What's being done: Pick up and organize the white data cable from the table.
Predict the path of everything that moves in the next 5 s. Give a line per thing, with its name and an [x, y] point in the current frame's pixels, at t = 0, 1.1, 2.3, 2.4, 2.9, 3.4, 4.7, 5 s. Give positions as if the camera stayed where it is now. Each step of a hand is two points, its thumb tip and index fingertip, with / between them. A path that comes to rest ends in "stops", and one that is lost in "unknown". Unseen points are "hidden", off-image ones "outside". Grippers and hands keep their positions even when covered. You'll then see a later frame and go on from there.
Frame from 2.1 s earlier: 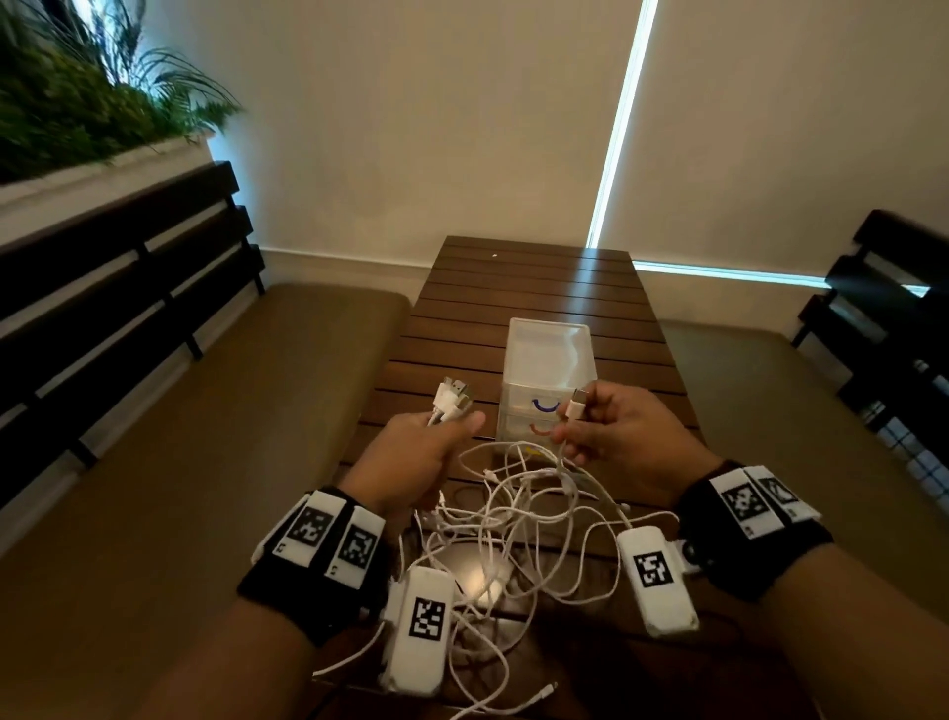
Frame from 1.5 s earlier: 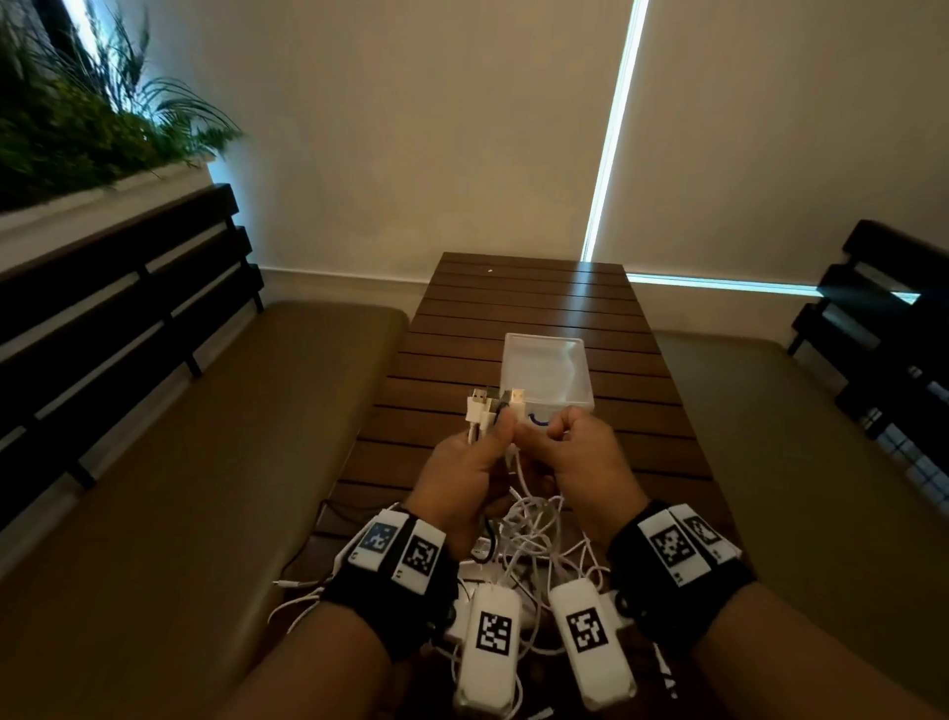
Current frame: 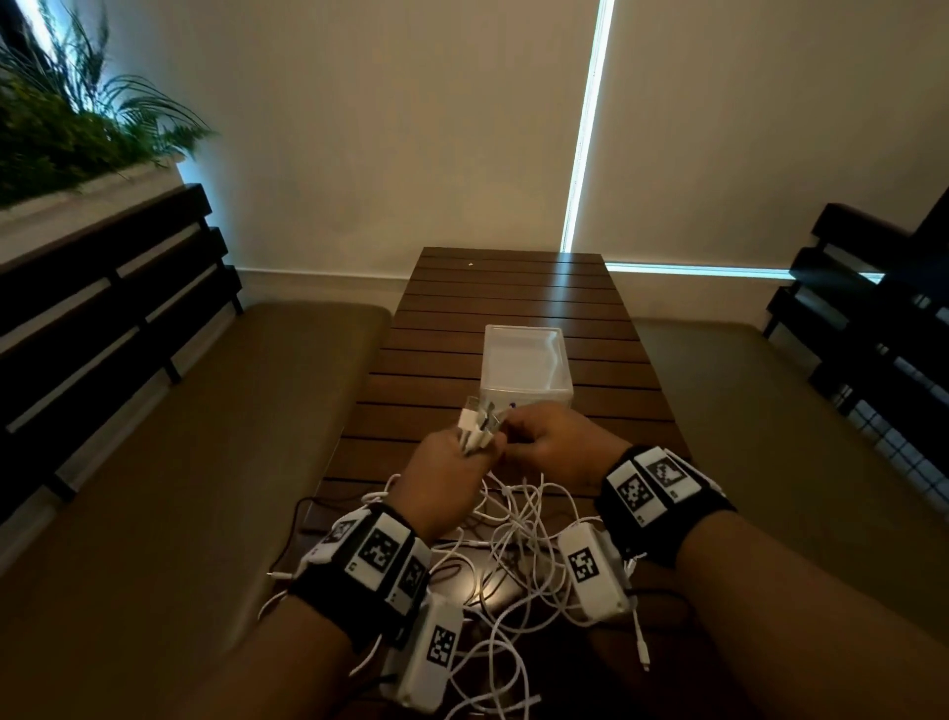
bunch of white data cables: [474, 428] [375, 374] [414, 399] [406, 397] [268, 318] [369, 357] [252, 293] [231, 308]
white data cable: [504, 438] [455, 432] [443, 336] [436, 344] [404, 405] [429, 428] [408, 392] [414, 361]
left hand: [499, 433]/[497, 462] [405, 385]/[389, 396] [458, 404]/[446, 431] [447, 411]/[437, 419] [294, 322]/[278, 325] [413, 376]/[387, 384] [292, 290]/[273, 314] [261, 303]/[255, 327]
right hand: [490, 453]/[494, 459] [487, 438]/[489, 446] [445, 391]/[457, 419] [430, 410]/[437, 431] [466, 436]/[472, 449] [452, 405]/[459, 403] [493, 461]/[495, 461] [528, 391]/[531, 390]

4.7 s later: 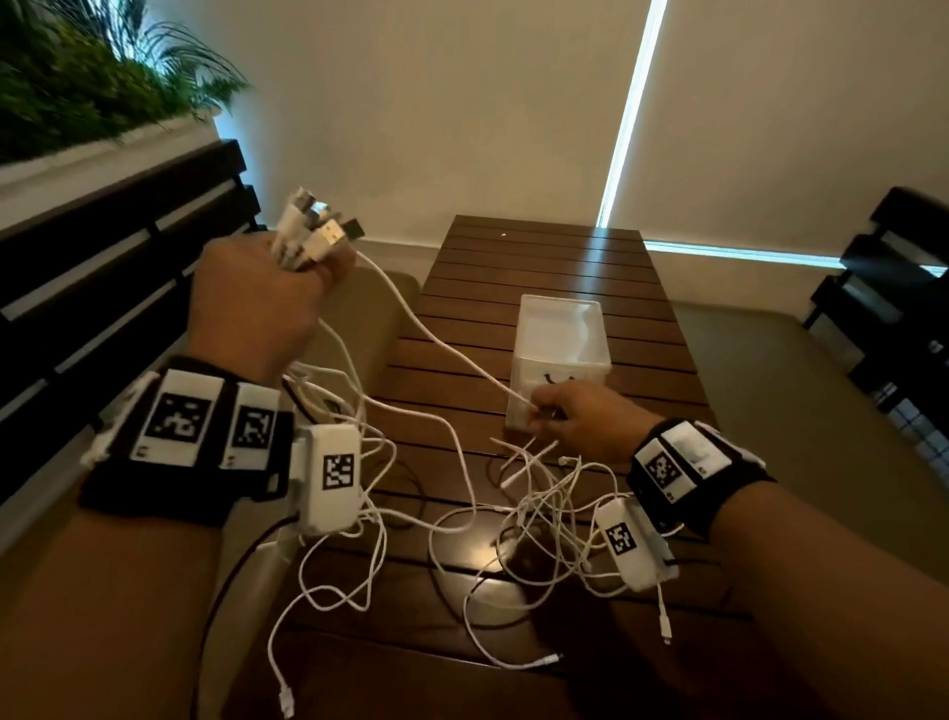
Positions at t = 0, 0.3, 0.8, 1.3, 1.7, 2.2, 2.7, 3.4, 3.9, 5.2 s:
bunch of white data cables: [308, 236] [285, 252] [321, 281] [290, 257] [388, 347] [462, 403] [490, 384] [471, 371] [406, 346] [443, 340]
white data cable: [452, 350] [460, 320] [460, 346] [384, 480] hidden hidden hidden hidden hidden hidden
white data cable: hidden hidden hidden hidden hidden [641, 544] [559, 434] [494, 447] [479, 444] [500, 387]
left hand: [348, 235]/[327, 260] [315, 249]/[307, 273] [346, 280]/[339, 305] [306, 277]/[297, 296] [404, 366]/[397, 379] [473, 417]/[463, 435] [513, 395]/[509, 422] [495, 364]/[499, 423] [438, 328]/[444, 391] [428, 356]/[428, 361]
right hand: [530, 427]/[531, 428] [570, 359]/[573, 359] [578, 386]/[585, 389] [428, 538]/[421, 524] [612, 469]/[604, 467] [648, 558]/[641, 554] [563, 441]/[563, 415] [487, 474]/[486, 436] [492, 456]/[495, 467] [526, 409]/[531, 416]

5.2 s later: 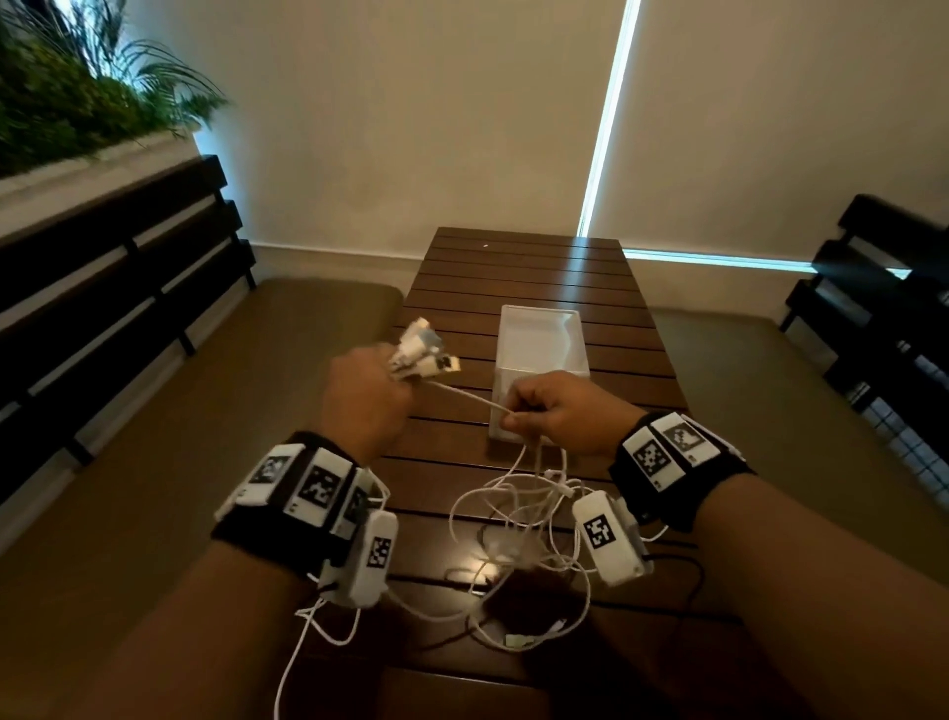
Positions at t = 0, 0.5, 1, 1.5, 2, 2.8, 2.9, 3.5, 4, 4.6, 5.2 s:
bunch of white data cables: [420, 353] [472, 384] [385, 328] [387, 385] [345, 376] [435, 376] [455, 385] [454, 395] [437, 391] [427, 361] [370, 356]
white data cable: [477, 398] [507, 408] [472, 401] [433, 505] [395, 589] hidden hidden hidden hidden hidden hidden
white data cable: hidden hidden hidden hidden [503, 461] [485, 434] [494, 414] [467, 477] [456, 468] [459, 458] [467, 399]
left hand: [405, 369]/[405, 374] [490, 405]/[479, 413] [396, 346]/[382, 347] [394, 404]/[384, 410] [345, 391]/[334, 400] [459, 386]/[459, 415] [474, 399]/[469, 429] [472, 397]/[468, 434] [464, 396]/[453, 424] [418, 388]/[424, 398] [362, 374]/[357, 380]
right hand: [504, 419]/[509, 426] [504, 386]/[488, 384] [532, 407]/[533, 408] [461, 509]/[458, 500] [515, 469]/[510, 468] [504, 420]/[491, 413] [494, 418]/[488, 399] [471, 450]/[463, 471] [459, 474]/[464, 477] [493, 421]/[504, 425] [534, 423]/[541, 433]

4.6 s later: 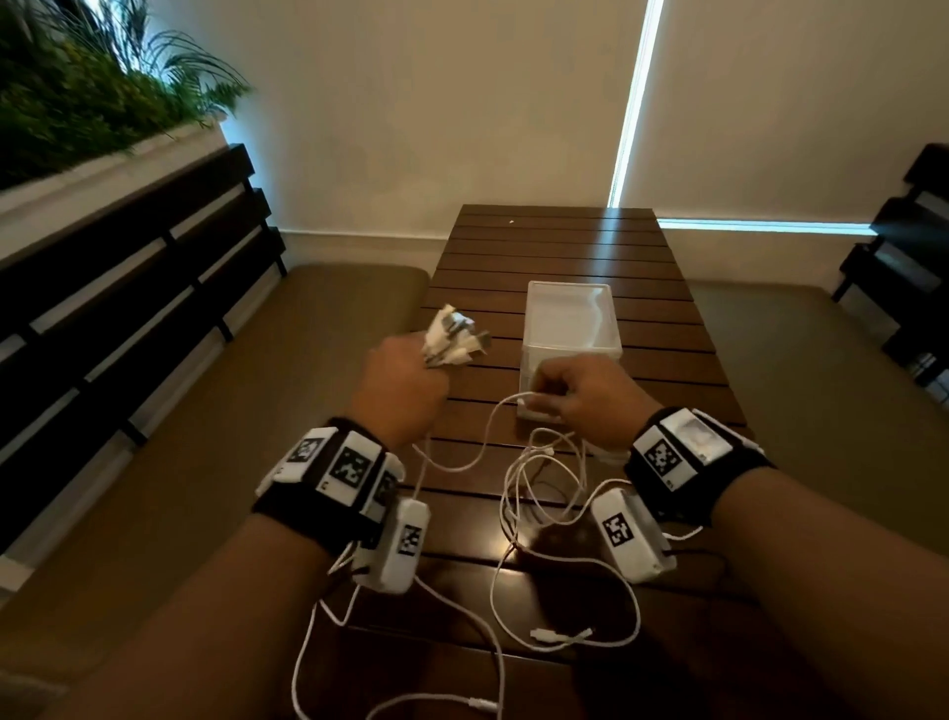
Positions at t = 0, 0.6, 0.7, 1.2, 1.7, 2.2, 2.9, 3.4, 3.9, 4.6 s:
bunch of white data cables: [451, 340] [394, 336] [408, 334] [412, 302] [470, 313] [370, 281] [361, 387] [396, 361] [456, 360] [441, 341]
white data cable: [486, 438] [494, 378] [506, 363] [499, 352] [503, 357] [488, 333] [450, 523] hidden hidden hidden
white data cable: hidden hidden hidden hidden hidden hidden [541, 487] [553, 469] [525, 401] [517, 431]
left hand: [442, 367]/[449, 377] [387, 354]/[382, 361] [401, 353]/[395, 350] [418, 318]/[409, 319] [467, 333]/[473, 330] [391, 296]/[367, 296] [352, 437]/[350, 420] [405, 384]/[390, 406] [518, 382]/[482, 387] [494, 347]/[481, 365]
right hand: [520, 400]/[531, 404] [563, 402]/[571, 412] [554, 399]/[555, 401] [555, 391]/[558, 392] [532, 375]/[538, 375] [584, 349]/[591, 355] [554, 481]/[556, 483] [576, 452]/[575, 460] [515, 440]/[531, 434] [534, 448]/[540, 452]

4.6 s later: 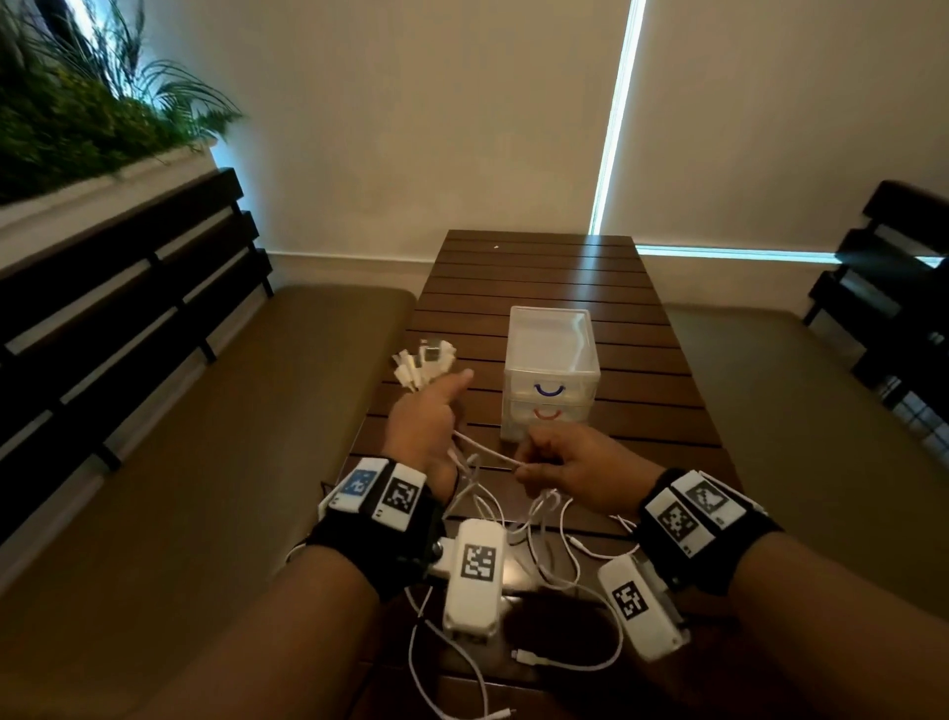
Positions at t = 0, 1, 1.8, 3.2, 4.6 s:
bunch of white data cables: [423, 367] [223, 301] [331, 329] [277, 262] [491, 392]
white data cable: [497, 454] [482, 445] [472, 375] [466, 456] hidden
white data cable: hidden [592, 515] [592, 515] [592, 515] [540, 490]
left hand: [474, 372]/[462, 390] [266, 275]/[271, 319] [342, 357]/[325, 362] [319, 282]/[284, 279] [528, 398]/[532, 416]
right hand: [514, 471]/[520, 475] [585, 437]/[600, 483] [569, 401]/[576, 411] [491, 634]/[472, 621] [507, 432]/[515, 427]

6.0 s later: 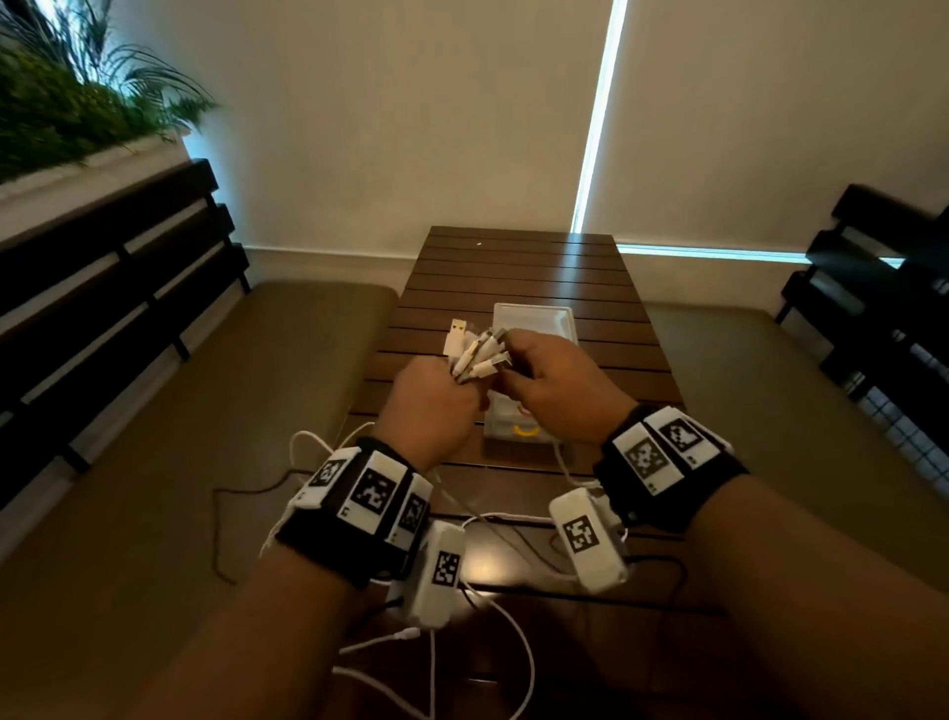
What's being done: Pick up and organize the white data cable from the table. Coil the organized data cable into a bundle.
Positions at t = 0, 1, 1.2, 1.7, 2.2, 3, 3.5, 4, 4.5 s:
bunch of white data cables: [474, 355] [330, 280] [300, 267] [264, 263] [343, 233] [475, 297] [599, 250] [546, 287] [616, 354]
white data cable: [558, 453] [475, 364] [482, 357] [476, 465] hidden hidden hidden hidden hidden
left hand: [488, 374]/[487, 400] [371, 288]/[355, 296] [335, 273]/[320, 276] [317, 270]/[317, 299] [387, 223]/[389, 273] [459, 335]/[455, 295] [445, 472]/[429, 479] [414, 183]/[433, 202] [480, 455]/[447, 425]
right hand: [481, 370]/[477, 367] [551, 440]/[550, 440] [586, 424]/[589, 431] [583, 472]/[551, 437] [329, 404]/[341, 402] [443, 290]/[440, 312] [638, 85]/[699, 112] [625, 205]/[673, 231] [639, 233]/[665, 278]

